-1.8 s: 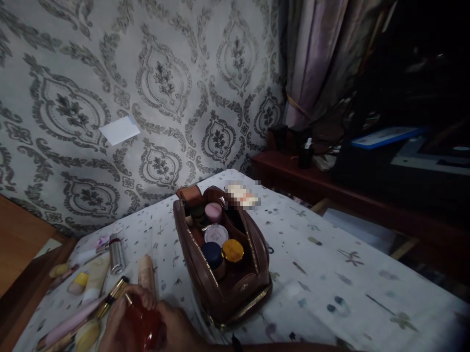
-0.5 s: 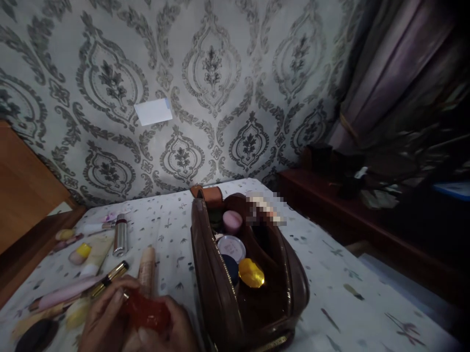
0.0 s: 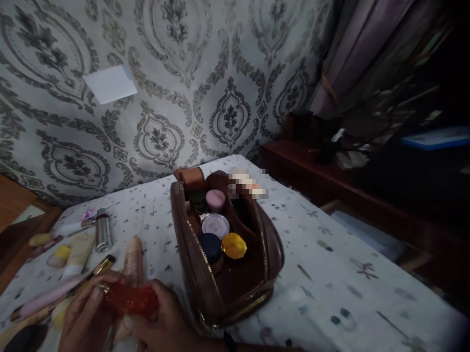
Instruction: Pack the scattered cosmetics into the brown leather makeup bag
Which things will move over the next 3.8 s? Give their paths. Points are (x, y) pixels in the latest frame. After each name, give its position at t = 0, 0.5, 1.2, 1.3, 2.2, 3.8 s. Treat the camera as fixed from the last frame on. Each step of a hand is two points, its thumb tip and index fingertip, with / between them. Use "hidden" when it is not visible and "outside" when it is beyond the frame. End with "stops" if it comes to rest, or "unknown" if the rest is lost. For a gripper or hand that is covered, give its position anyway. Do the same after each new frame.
orange perfume bottle: (132, 298) (133, 297) (134, 313) (134, 314) (120, 317) (125, 271)
left hand: (104, 287)/(109, 280) (105, 283)/(111, 281) (108, 297)/(119, 280) (105, 300)/(117, 282) (88, 290)/(108, 277) (51, 253)/(71, 229)
right hand: (114, 330)/(135, 301) (113, 328)/(135, 297) outside/(139, 310) (126, 339)/(136, 310) (130, 319)/(134, 302) (142, 314)/(134, 313)

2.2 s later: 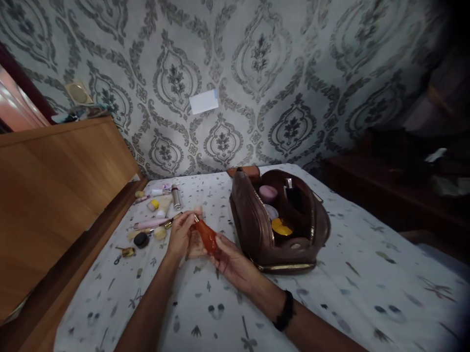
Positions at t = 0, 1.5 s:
orange perfume bottle: (207, 236) (246, 190)
left hand: (195, 214)/(199, 214) (227, 171)/(226, 168)
right hand: (215, 237)/(211, 235) (224, 235)/(212, 239)

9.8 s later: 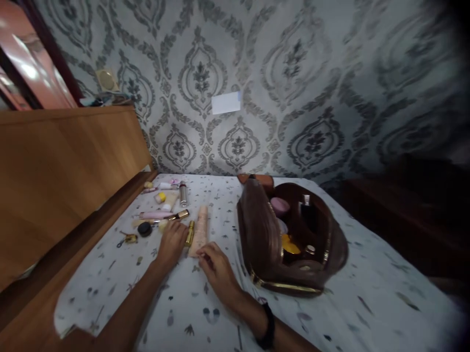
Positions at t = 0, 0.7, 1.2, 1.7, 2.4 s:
slim gold bottle: (190, 234) (189, 233) (188, 241) (188, 249) (196, 245)
left hand: (187, 229)/(189, 235) (193, 236)/(194, 232) (191, 236)/(186, 232) (188, 232)/(186, 233) (190, 233)/(195, 233)

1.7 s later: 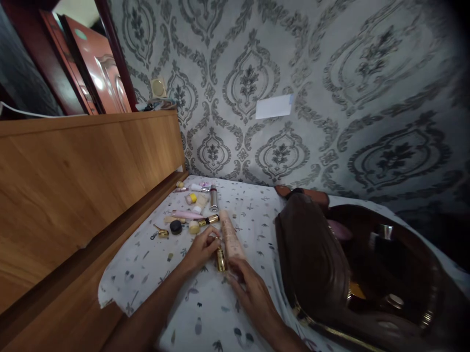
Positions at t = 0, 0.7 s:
slim gold bottle: (220, 257) (231, 256)
left hand: (223, 240)/(219, 240) (226, 241)/(230, 243)

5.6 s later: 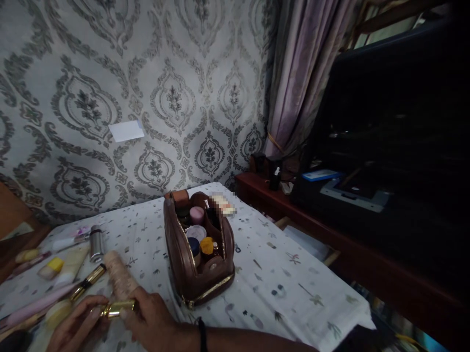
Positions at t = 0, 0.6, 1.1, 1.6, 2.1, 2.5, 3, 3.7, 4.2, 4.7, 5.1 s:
slim gold bottle: (119, 309) (116, 302) (115, 301) (112, 305) (121, 290) (146, 258) (188, 218) (199, 228) (200, 233) hidden hidden
left hand: (100, 307)/(102, 302) (98, 298)/(99, 299) (96, 298)/(101, 295) (93, 300)/(98, 298) (102, 285)/(104, 279) (129, 246)/(128, 245) (180, 210)/(182, 207) (195, 220)/(197, 223) (203, 230)/(199, 234) (206, 237)/(203, 242) (199, 242)/(203, 246)
right hand: (121, 314)/(125, 313) (132, 292)/(126, 313) (121, 305)/(120, 305) (118, 314)/(118, 310) (123, 319)/(116, 314) (126, 320)/(115, 319) (126, 320)/(115, 320) (123, 325)/(114, 324) (118, 332)/(110, 333) (119, 337)/(111, 335) (120, 327)/(113, 330)

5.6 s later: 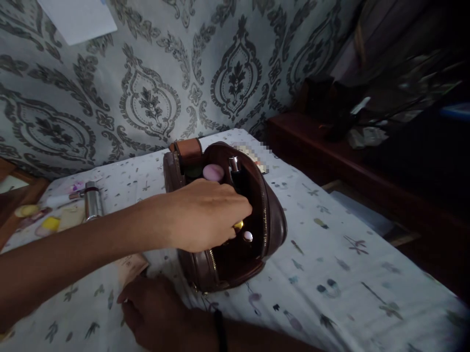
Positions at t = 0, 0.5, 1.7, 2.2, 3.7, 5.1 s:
white bottle with silver cap: (60, 199) (60, 199) (60, 199) (60, 199) (90, 242) (109, 270)
left hand: (228, 227)/(227, 230) (155, 218)/(150, 234) (57, 260)/(72, 255) (30, 271)/(47, 258) (38, 248)/(65, 231) (65, 280)/(89, 254)
right hand: (122, 308)/(115, 304) (123, 309)/(112, 312) (138, 279)/(125, 267) (135, 282)/(125, 268) (113, 289)/(121, 267) (104, 297)/(127, 263)

